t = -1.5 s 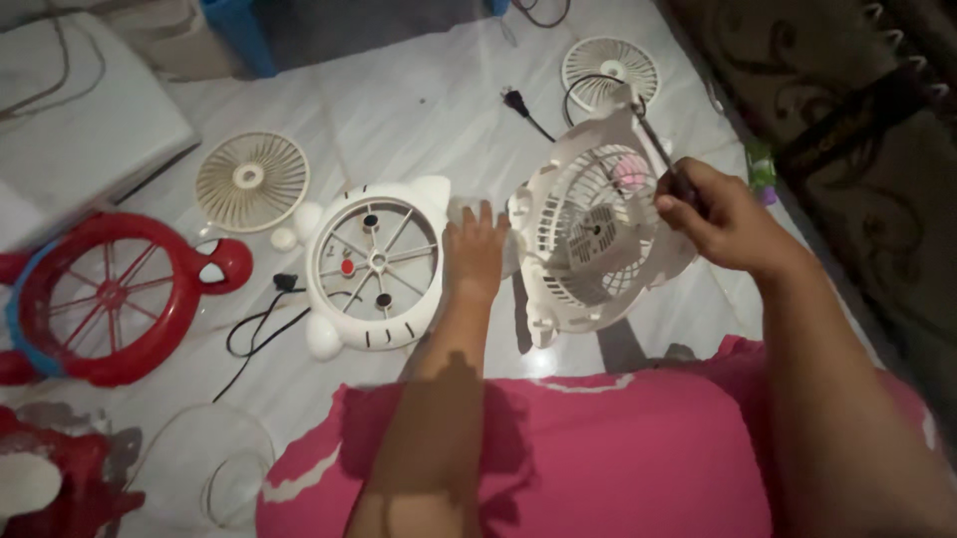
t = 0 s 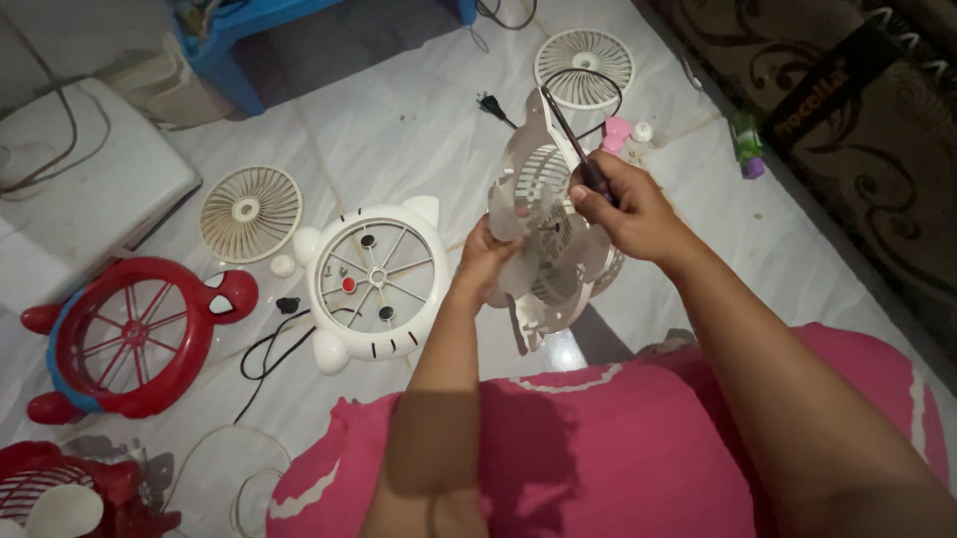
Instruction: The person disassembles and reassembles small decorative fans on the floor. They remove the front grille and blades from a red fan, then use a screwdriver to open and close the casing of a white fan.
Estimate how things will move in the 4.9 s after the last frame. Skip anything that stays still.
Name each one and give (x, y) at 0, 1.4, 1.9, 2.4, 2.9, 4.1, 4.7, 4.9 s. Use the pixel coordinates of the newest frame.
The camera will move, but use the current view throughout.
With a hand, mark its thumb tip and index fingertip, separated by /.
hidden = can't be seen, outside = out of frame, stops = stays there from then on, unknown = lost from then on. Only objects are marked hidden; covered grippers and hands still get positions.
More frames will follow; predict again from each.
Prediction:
white fan rear casing with grille: (556, 232) (557, 227) (555, 231) (563, 226) (566, 205) (567, 205) (570, 210) (575, 211)
white Hello Kitty fan front frame: (377, 279) (377, 279) (374, 280) (460, 207) (509, 200) (525, 203) stops
purple-handled screwdriver: (586, 164) (591, 175) (581, 190) (567, 202) (601, 209) (606, 206) (602, 241) (592, 251)
translucent fan blade: (513, 244) (550, 235) (545, 239) (543, 240) hidden hidden hidden hidden
left hand: (520, 243)/(516, 212) (557, 244)/(549, 210) (476, 277)/(427, 260) (473, 232)/(460, 206) (527, 226)/(504, 197) (539, 203)/(543, 189) (537, 221)/(510, 193) (537, 225)/(519, 187)
right hand: (573, 193)/(579, 196) (573, 204)/(578, 204) (568, 218)/(571, 213) (556, 223)/(559, 220) (579, 214)/(580, 215) (581, 213)/(578, 214) (577, 255)/(570, 244) (567, 268)/(560, 256)

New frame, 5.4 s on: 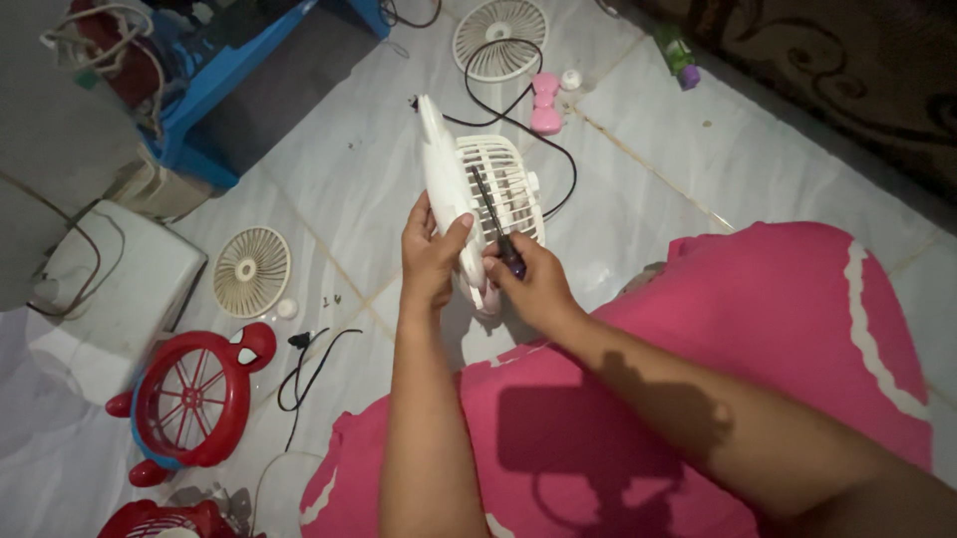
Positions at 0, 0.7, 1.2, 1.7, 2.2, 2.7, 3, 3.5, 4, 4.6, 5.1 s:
white fan rear casing with grille: (498, 202) (495, 201) (427, 198) (418, 203) (422, 205) stops
white Hello Kitty fan front frame: (450, 199) (440, 196) (355, 192) (330, 201) (335, 201) (335, 202) (334, 203) (334, 201) (335, 201) (329, 205) (327, 209)
purple-handled screwdriver: (502, 239) (491, 267) (413, 265) (436, 250) (466, 230) (461, 235) (460, 235) (459, 237) (459, 231) (460, 237) (459, 241)
left hand: (467, 218)/(440, 185) (465, 222)/(437, 181) (387, 220)/(379, 176) (387, 213)/(375, 176) (386, 219)/(372, 176) stops
right hand: (489, 264)/(490, 256) (482, 293)/(475, 265) (421, 291)/(400, 256) (437, 270)/(425, 249) (478, 240)/(468, 225) (471, 243)/(460, 229) (470, 242)/(459, 230) (468, 242)/(456, 231) (472, 239)/(465, 223) (476, 235)/(479, 214) (476, 232)/(471, 208)

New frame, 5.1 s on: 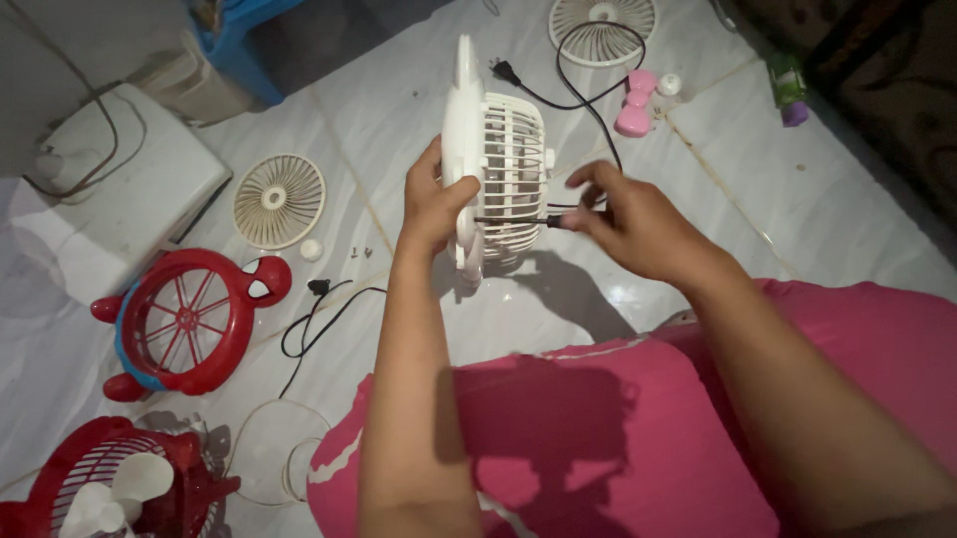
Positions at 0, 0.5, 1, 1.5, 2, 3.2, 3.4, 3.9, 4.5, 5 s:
right hand: (576, 216)/(576, 189) (576, 214)/(577, 196) (585, 208)/(587, 200) (581, 228)/(589, 212) (579, 223)/(589, 206) (580, 232)/(590, 209) (583, 217)/(583, 211) (581, 220)/(587, 196) (585, 231)/(589, 213) (579, 225)/(577, 249)

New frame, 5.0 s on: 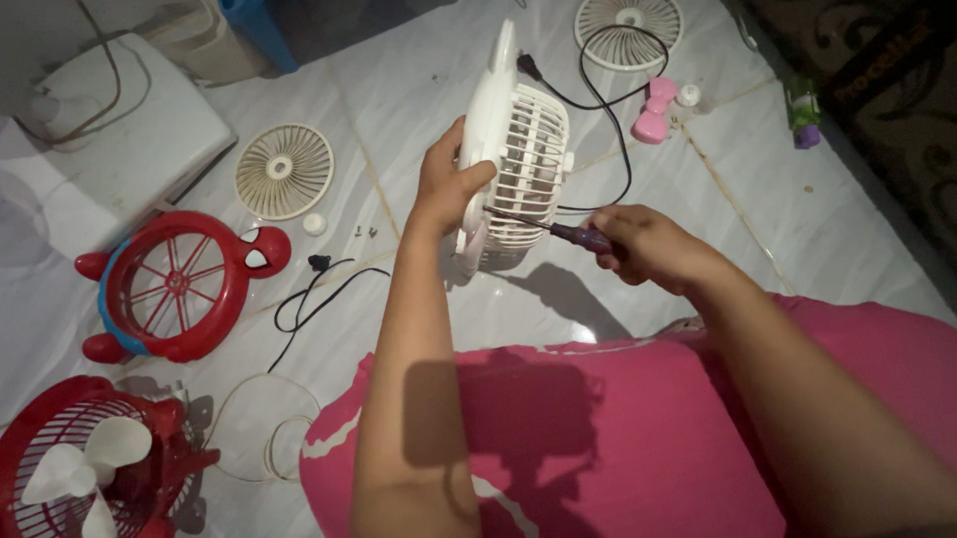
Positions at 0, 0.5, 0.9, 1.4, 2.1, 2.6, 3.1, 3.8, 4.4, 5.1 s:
white fan rear casing with grille: (528, 172) (529, 175) (528, 178) (531, 179) (481, 199) (497, 187) (500, 182) (503, 188) (499, 194) (503, 182)
white Hello Kitty fan front frame: (484, 140) (487, 143) (487, 144) (488, 146) (453, 122) (473, 108) (485, 103) (488, 111) (483, 120) (486, 106)
purple-handled screwdriver: (559, 230) (560, 222) (556, 230) (559, 231) (607, 141) (516, 53) (520, 54) (521, 64) (531, 66) (708, 137)
left hand: (489, 168)/(476, 115) (490, 171)/(488, 123) (485, 172)/(488, 121) (492, 173)/(492, 124) (451, 145)/(416, 108) (490, 86)/(467, 94) (499, 94)/(477, 99) (507, 102)/(481, 103) (504, 113)/(474, 85) (503, 111)/(482, 81)
right hand: (594, 223)/(590, 247) (588, 231)/(597, 234) (581, 258)/(592, 227) (591, 208)/(592, 251) (599, 150)/(596, 156) (495, 74)/(480, 51) (497, 83)/(486, 69) (501, 92)/(491, 78) (524, 88)/(518, 77) (698, 147)/(704, 149)

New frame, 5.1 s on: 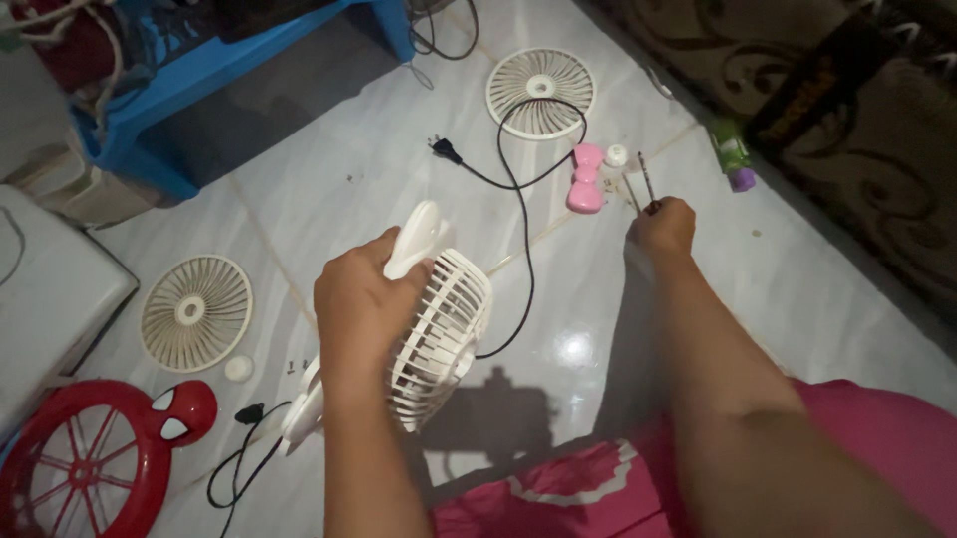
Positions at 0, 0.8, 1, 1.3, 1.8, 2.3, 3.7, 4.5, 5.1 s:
purple-handled screwdriver: (652, 202) (668, 188) (659, 189) (559, 236) (482, 210) (478, 213) (471, 212) (506, 264) (505, 265)
left hand: (425, 264)/(398, 228) (421, 264)/(398, 229) (418, 264)/(399, 239) (416, 262)/(383, 236) (420, 265)/(383, 236) (417, 267)/(384, 240) stops
right hand: (645, 213)/(652, 213) (642, 202)/(650, 196) (627, 199)/(629, 186) (533, 221)/(528, 215) (436, 211)/(437, 217) (429, 227)/(434, 224) (448, 232)/(447, 215) (510, 279)/(495, 254) (507, 280)/(492, 254)

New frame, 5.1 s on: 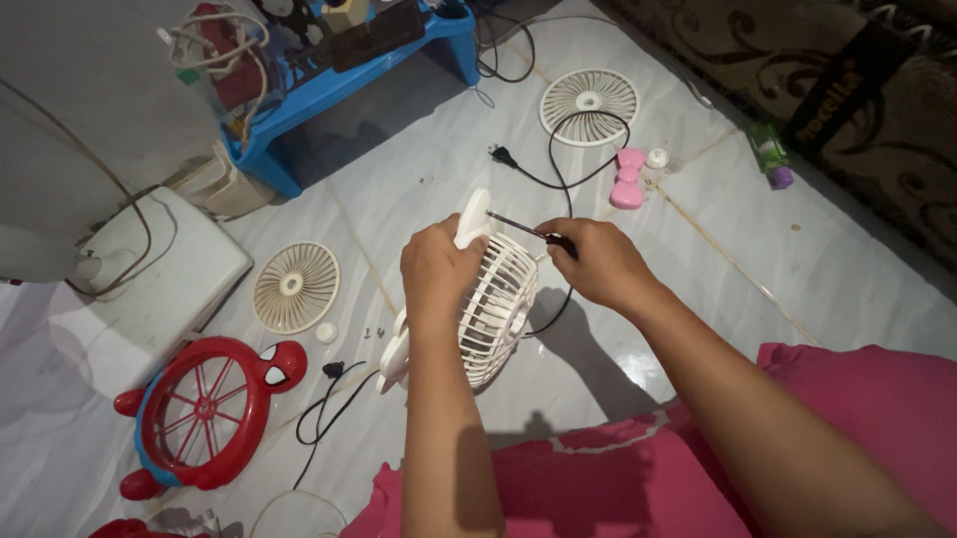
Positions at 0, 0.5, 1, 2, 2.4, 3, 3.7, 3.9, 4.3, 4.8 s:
left hand: (482, 239)/(458, 216) (482, 238)/(462, 218) (482, 239)/(466, 224) (480, 240)/(454, 218) (476, 243)/(458, 237) stops
right hand: (554, 251)/(541, 231) (552, 250)/(539, 230) (544, 243)/(536, 227) (555, 229)/(564, 228) (564, 251)/(576, 238) (570, 249)/(579, 230) (571, 235)/(576, 226) (557, 248)/(569, 223) (566, 249)/(578, 226) (562, 257)/(579, 214)

